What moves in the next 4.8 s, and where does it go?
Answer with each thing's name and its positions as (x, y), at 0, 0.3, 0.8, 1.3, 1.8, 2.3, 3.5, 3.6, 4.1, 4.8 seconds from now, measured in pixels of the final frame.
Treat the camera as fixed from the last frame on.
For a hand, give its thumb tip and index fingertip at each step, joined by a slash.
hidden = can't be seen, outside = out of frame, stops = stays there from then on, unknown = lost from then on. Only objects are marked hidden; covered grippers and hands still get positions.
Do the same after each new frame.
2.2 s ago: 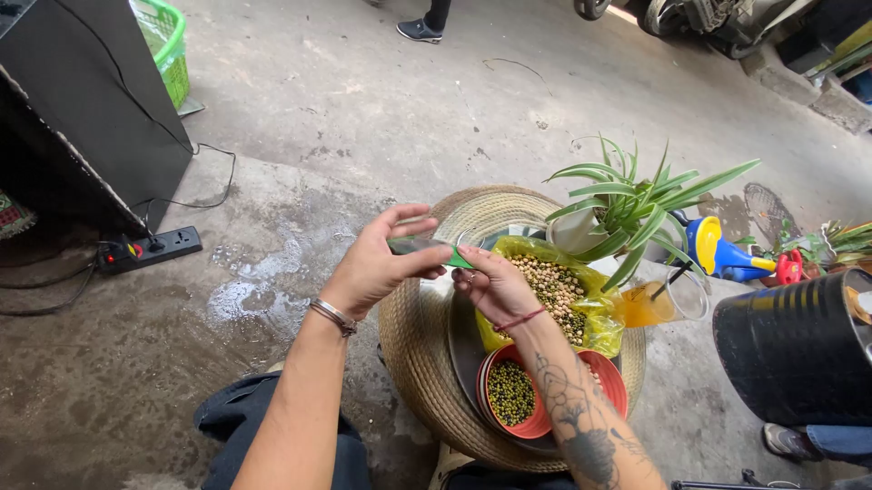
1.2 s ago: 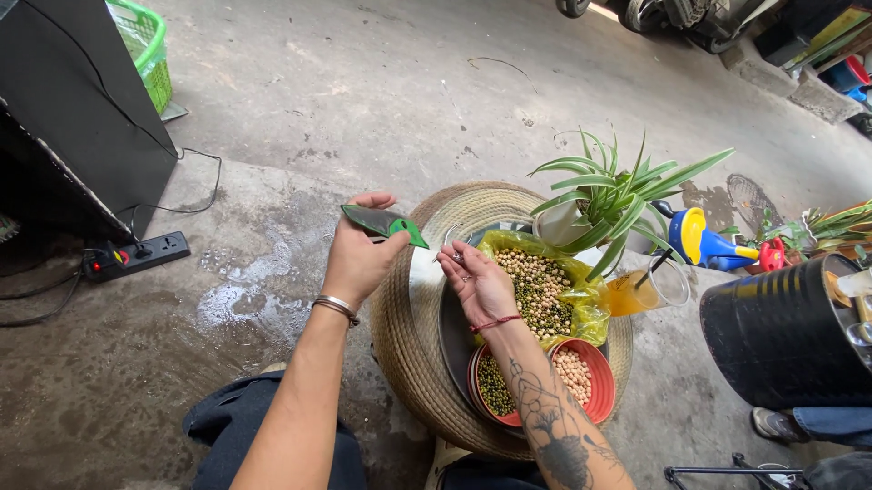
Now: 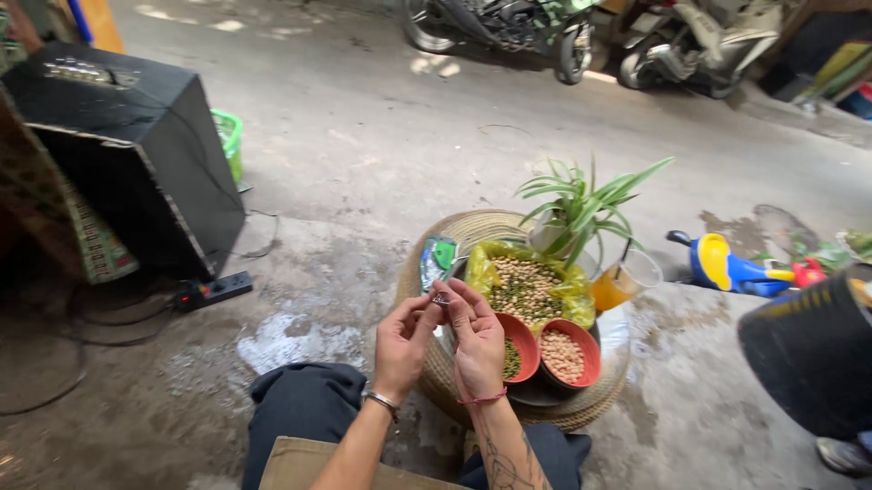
silver nail clipper: (441, 298) (416, 312) (404, 316) (413, 341) (428, 328) (425, 339) (433, 320) (433, 324) (446, 325) (446, 331)
left hand: (436, 309)/(439, 297) (418, 322)/(420, 320) (403, 317)/(400, 323) (417, 338)/(419, 340) (414, 321)/(420, 321) (413, 326)/(409, 332) (426, 322)/(434, 313) (429, 325)/(438, 317) (440, 329)/(448, 318) (415, 348)/(420, 343)
right hand: (453, 301)/(449, 282) (425, 321)/(426, 297) (433, 321)/(420, 355) (421, 336)/(417, 342) (446, 329)/(444, 333) (439, 334)/(438, 345) (443, 333)/(437, 319) (437, 335)/(429, 323) (444, 337)/(427, 339) (455, 332)/(444, 320)

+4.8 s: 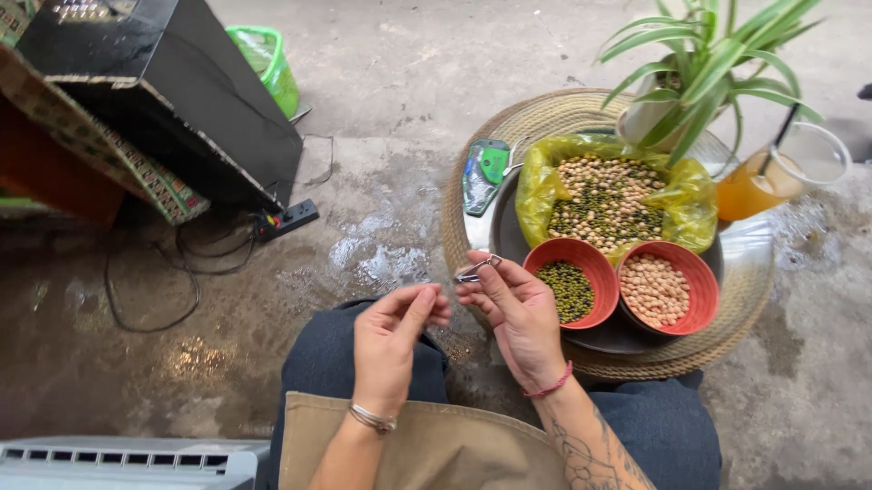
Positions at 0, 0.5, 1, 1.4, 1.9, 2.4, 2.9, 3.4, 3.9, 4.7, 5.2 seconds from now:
silver nail clipper: (473, 271) (452, 292) (453, 294) (452, 294) (450, 292) (455, 294) (455, 301) (450, 296) (454, 296) (441, 312) (449, 306)
left hand: (430, 296)/(439, 289) (428, 296)/(432, 288) (428, 298)/(434, 292) (427, 298)/(433, 292) (427, 297)/(433, 290) (431, 298)/(436, 293) (434, 304)/(439, 299) (429, 306)/(433, 300) (436, 306)/(438, 296) (424, 325)/(429, 316) (432, 322)/(434, 311)
right hand: (483, 273)/(473, 257) (467, 285)/(456, 277) (461, 291)/(457, 278) (462, 291)/(457, 278) (457, 295)/(455, 275) (464, 289)/(457, 280) (466, 289)/(460, 287) (462, 297)/(450, 282) (460, 292)/(454, 278) (448, 308)/(439, 298) (454, 305)/(447, 289)

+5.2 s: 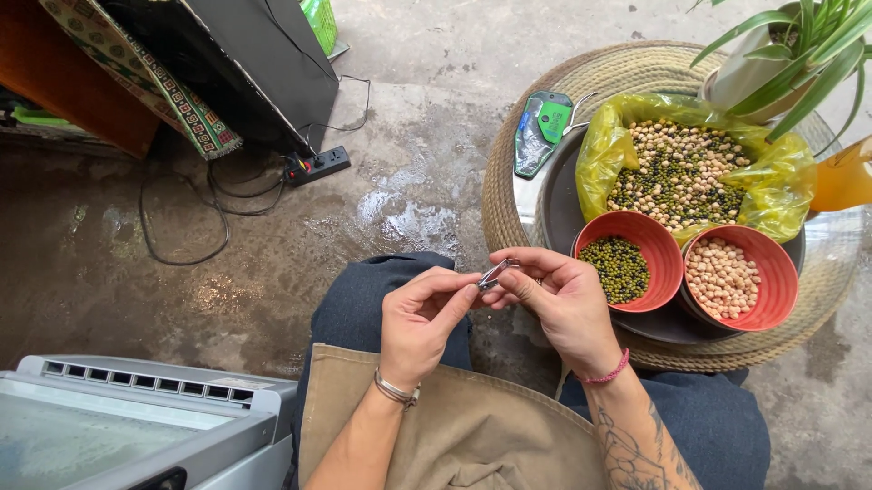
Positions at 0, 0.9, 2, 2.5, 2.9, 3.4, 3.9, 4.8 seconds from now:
left hand: (475, 288)/(478, 276) (481, 290)/(483, 279) (486, 296)/(487, 282) (488, 303)/(489, 290) (485, 301)/(487, 288) (482, 309)/(479, 301) (483, 305)/(483, 302) (486, 312)/(481, 305)
right hand: (500, 273)/(493, 254) (503, 268)/(499, 262) (499, 279)/(492, 261) (503, 275)/(496, 273) (500, 280)/(490, 263) stops

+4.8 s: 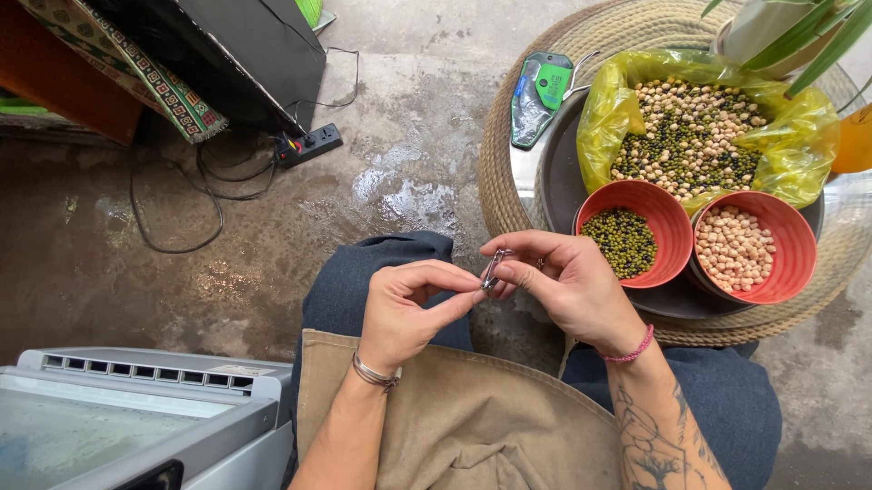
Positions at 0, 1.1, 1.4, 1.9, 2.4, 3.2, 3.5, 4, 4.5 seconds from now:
silver nail clipper: (495, 269) (491, 270) (491, 268) (495, 275) (493, 275) (492, 279) (493, 279) (491, 270) (491, 247)
left hand: (482, 296)/(477, 288) (480, 291)/(474, 283) (480, 291)/(474, 283) (484, 295)/(479, 290) (483, 292)/(484, 292) (482, 291)/(482, 292) (484, 291)/(484, 292) (472, 283)/(464, 275) (453, 270)/(442, 269)
right hand: (496, 268)/(484, 249) (492, 263)/(482, 252) (491, 262)/(480, 251) (493, 261)/(484, 258) (493, 269)/(484, 256) (491, 273)/(482, 259) (489, 269)/(483, 262) (503, 244)/(489, 241) (504, 243)/(492, 223)

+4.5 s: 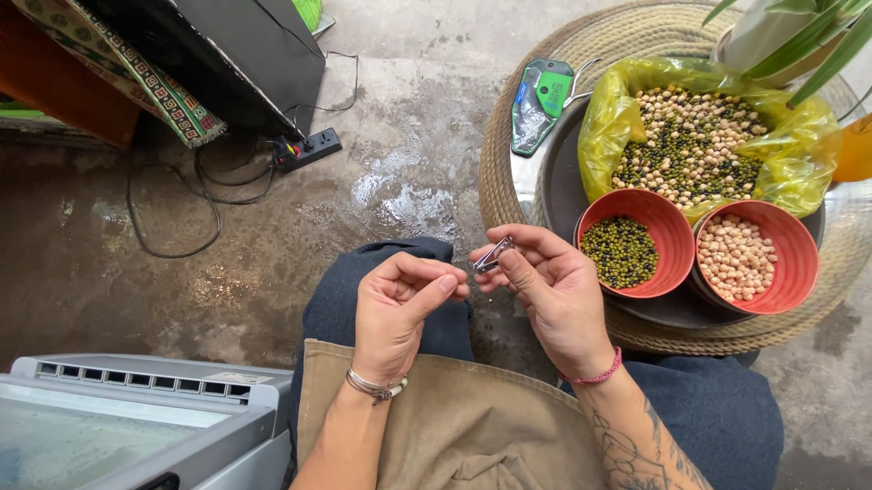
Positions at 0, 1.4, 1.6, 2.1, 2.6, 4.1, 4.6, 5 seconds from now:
silver nail clipper: (492, 256) (497, 217) (498, 214) (514, 252) (493, 263) (570, 216) (582, 218) (601, 216)
left hand: (454, 279)/(442, 277) (344, 178)/(349, 193) (362, 176)/(379, 158) (425, 395)/(471, 322) (442, 357)/(473, 295) (518, 248)/(539, 224) (534, 262)/(557, 227) (592, 317)/(594, 247)
right hand: (506, 252)/(493, 231) (502, 217)/(496, 192) (505, 211)/(498, 186) (550, 241)/(512, 212) (532, 252)/(505, 226) (604, 204)/(588, 182) (624, 207)/(601, 180) (644, 213)/(615, 175)

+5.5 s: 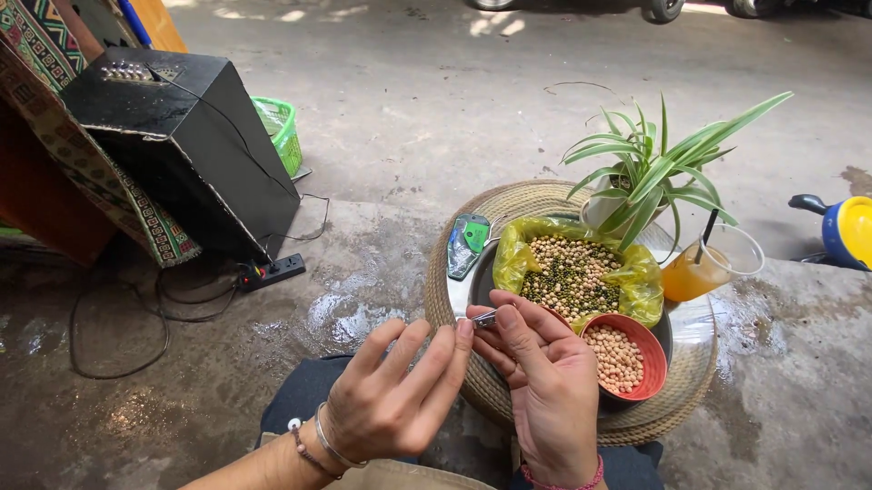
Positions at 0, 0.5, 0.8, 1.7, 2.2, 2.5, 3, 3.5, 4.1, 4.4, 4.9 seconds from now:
silver nail clipper: (485, 318) (480, 323) (474, 326) (413, 369) (429, 379) (424, 379) (414, 385) (445, 396) (434, 399) (434, 398) (436, 405)
left hand: (459, 368)/(467, 328) (454, 370)/(462, 332) (443, 372)/(453, 335) (374, 429)/(379, 403) (397, 433)/(399, 405) (397, 434)/(398, 408) (383, 456)/(381, 423) (423, 470)/(407, 444) (414, 470)/(395, 453) (415, 468)/(398, 449) (414, 476)/(408, 450)
right hand: (505, 318)/(493, 296) (499, 323)/(489, 305) (489, 323)/(479, 312) (424, 368)/(410, 352) (438, 377)/(425, 360) (436, 369)/(423, 360) (424, 383)/(404, 363) (451, 399)/(436, 370) (444, 398)/(420, 377) (441, 399)/(419, 373) (441, 404)/(420, 381)

